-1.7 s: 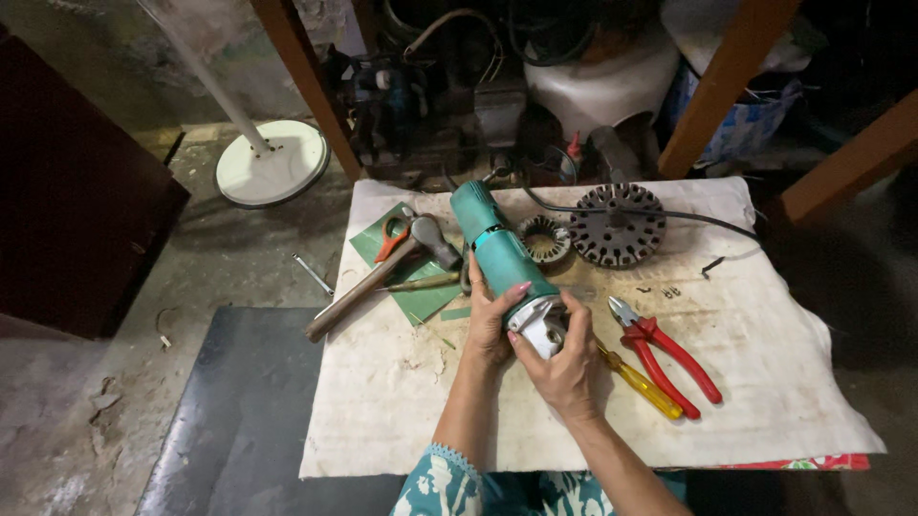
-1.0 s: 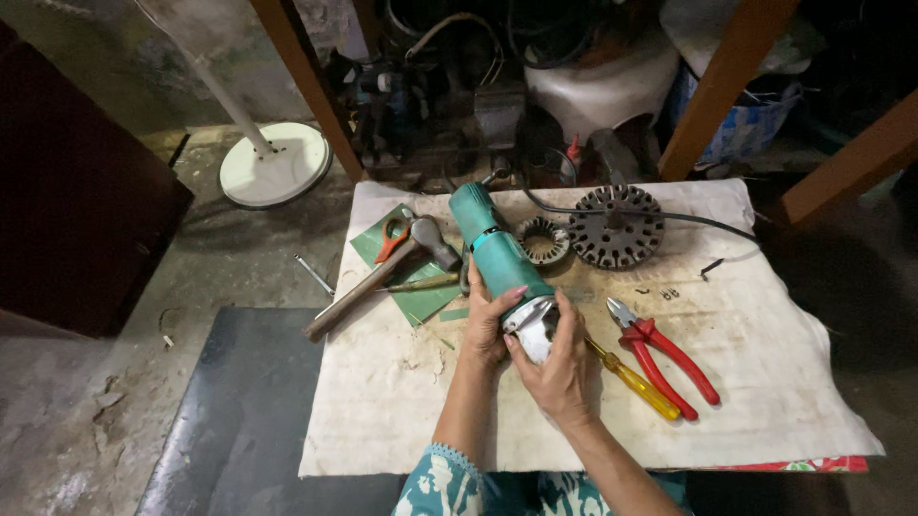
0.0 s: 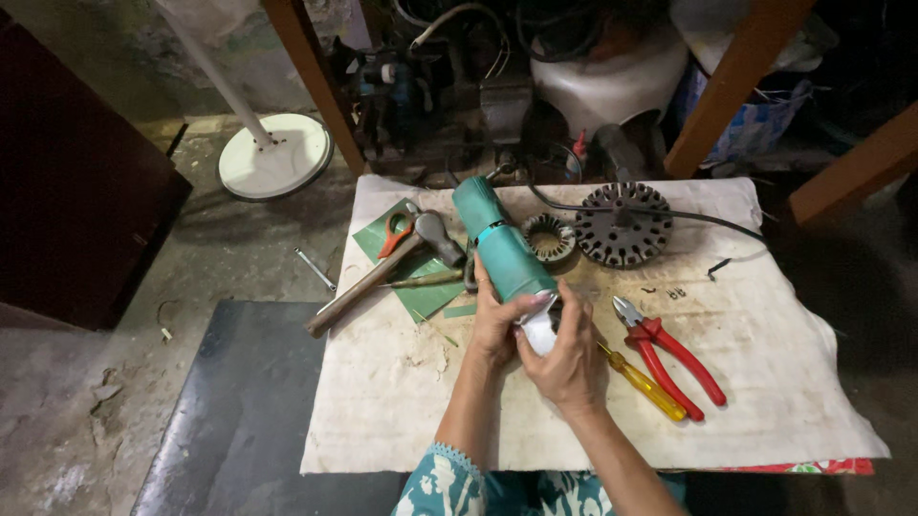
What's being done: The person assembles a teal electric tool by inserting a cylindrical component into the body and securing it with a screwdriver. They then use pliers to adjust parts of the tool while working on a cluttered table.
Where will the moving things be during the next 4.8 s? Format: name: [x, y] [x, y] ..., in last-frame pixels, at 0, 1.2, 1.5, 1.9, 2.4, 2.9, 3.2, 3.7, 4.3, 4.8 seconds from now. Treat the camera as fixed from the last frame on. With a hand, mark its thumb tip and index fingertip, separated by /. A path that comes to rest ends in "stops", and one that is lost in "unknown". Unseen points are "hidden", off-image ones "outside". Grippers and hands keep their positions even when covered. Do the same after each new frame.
small metal screw: [673, 295] [681, 292] [654, 294] [612, 296] [549, 300] [549, 296] [547, 296] [546, 297] hidden hidden
left hand: [537, 304]/[484, 248] [536, 323]/[482, 241] stops
right hand: [520, 333]/[566, 282] [689, 300]/[696, 294] [674, 298]/[681, 292] [667, 289]/[673, 288] [554, 306]/[562, 305] [553, 302]/[562, 302] [553, 302]/[560, 301] [552, 299]/[559, 297] [548, 301]/[551, 282] [544, 299]/[552, 284]

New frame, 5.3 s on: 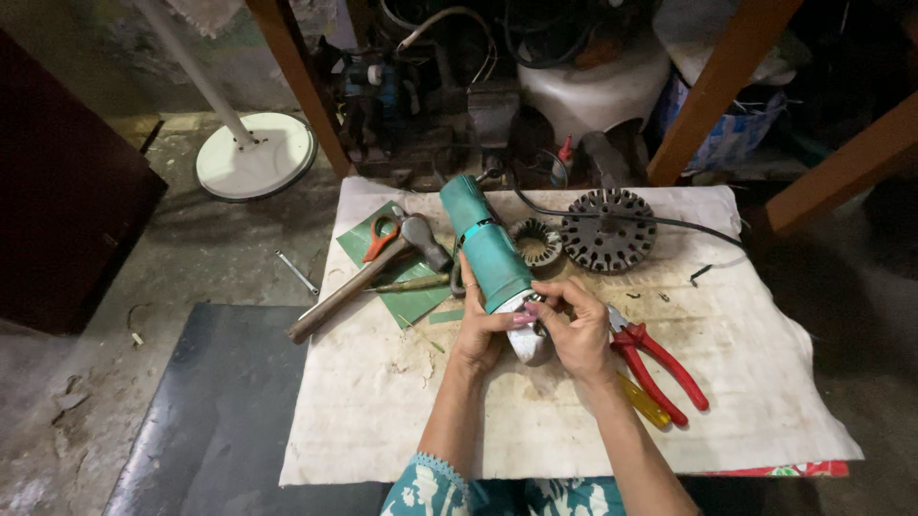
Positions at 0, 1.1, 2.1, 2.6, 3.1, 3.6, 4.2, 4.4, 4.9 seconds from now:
red-handled pliers: [648, 358] [648, 358] [583, 425] [587, 436] [591, 428] [626, 358] [636, 353] [665, 355] [665, 355]
small metal screw: [535, 297] hidden hidden hidden hidden hidden [584, 303] hidden hidden
left hand: [518, 322]/[466, 251] [503, 290]/[481, 247] [488, 272]/[478, 246] [489, 274]/[480, 246] stops
right hand: [528, 307]/[534, 288] [560, 334]/[588, 292] [622, 435]/[568, 390] [622, 448]/[589, 431] [617, 443]/[601, 420] [637, 389]/[624, 354] [628, 341]/[621, 317] [585, 315]/[592, 288] [583, 305]/[588, 293]

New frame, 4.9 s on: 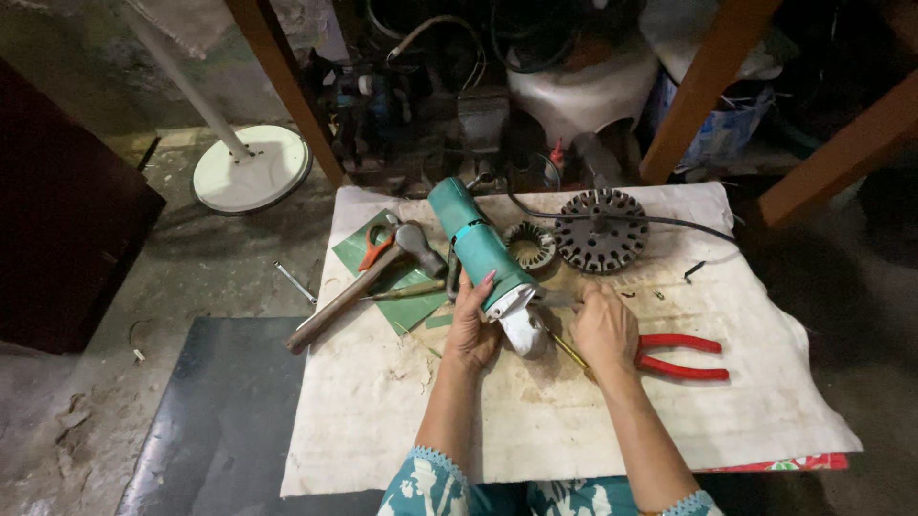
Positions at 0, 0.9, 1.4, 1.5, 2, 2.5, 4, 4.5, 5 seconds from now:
left hand: [490, 279]/[477, 250] [496, 281]/[479, 247] [495, 278]/[482, 246] [494, 278]/[483, 248] [495, 278]/[482, 246] [496, 281]/[482, 248] [497, 281]/[481, 249] [496, 282]/[477, 247] [507, 293]/[482, 246]
right hand: [579, 305]/[584, 292] [537, 299]/[543, 290] [535, 296]/[542, 290] [534, 296]/[541, 290] [534, 296]/[541, 290] [532, 296]/[539, 290] [537, 292]/[542, 292] [534, 293]/[542, 295] [533, 296]/[545, 300]

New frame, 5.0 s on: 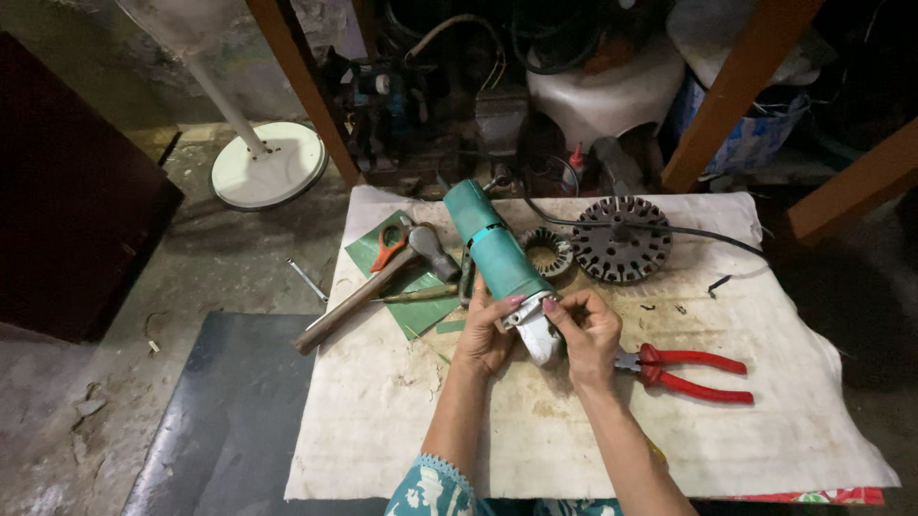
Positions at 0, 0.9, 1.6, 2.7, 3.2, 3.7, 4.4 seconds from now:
yellow screwdriver: [656, 451] [593, 401] [630, 408] [608, 402] stops
right hand: [548, 305]/[559, 308] [586, 399]/[608, 381] [637, 425]/[651, 415] [621, 414]/[637, 401] stops

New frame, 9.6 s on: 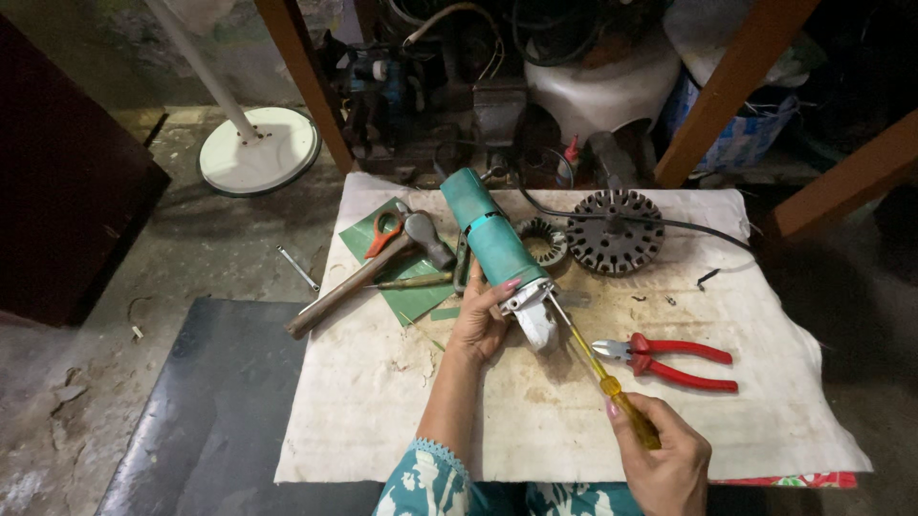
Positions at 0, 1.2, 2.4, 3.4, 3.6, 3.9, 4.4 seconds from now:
small metal screw: [548, 287] [548, 288] [548, 287] [549, 287] [548, 287] [548, 287] [528, 287]
left hand: [516, 287]/[487, 241] [515, 289]/[489, 242] [517, 288]/[491, 240] [517, 287]/[490, 241] [518, 288]/[490, 243] [517, 288]/[491, 241] [509, 284]/[499, 256]
right hand: [615, 405]/[626, 399] [597, 418]/[616, 403] [608, 411]/[614, 410] [612, 408]/[617, 400] [605, 409]/[615, 400] stops

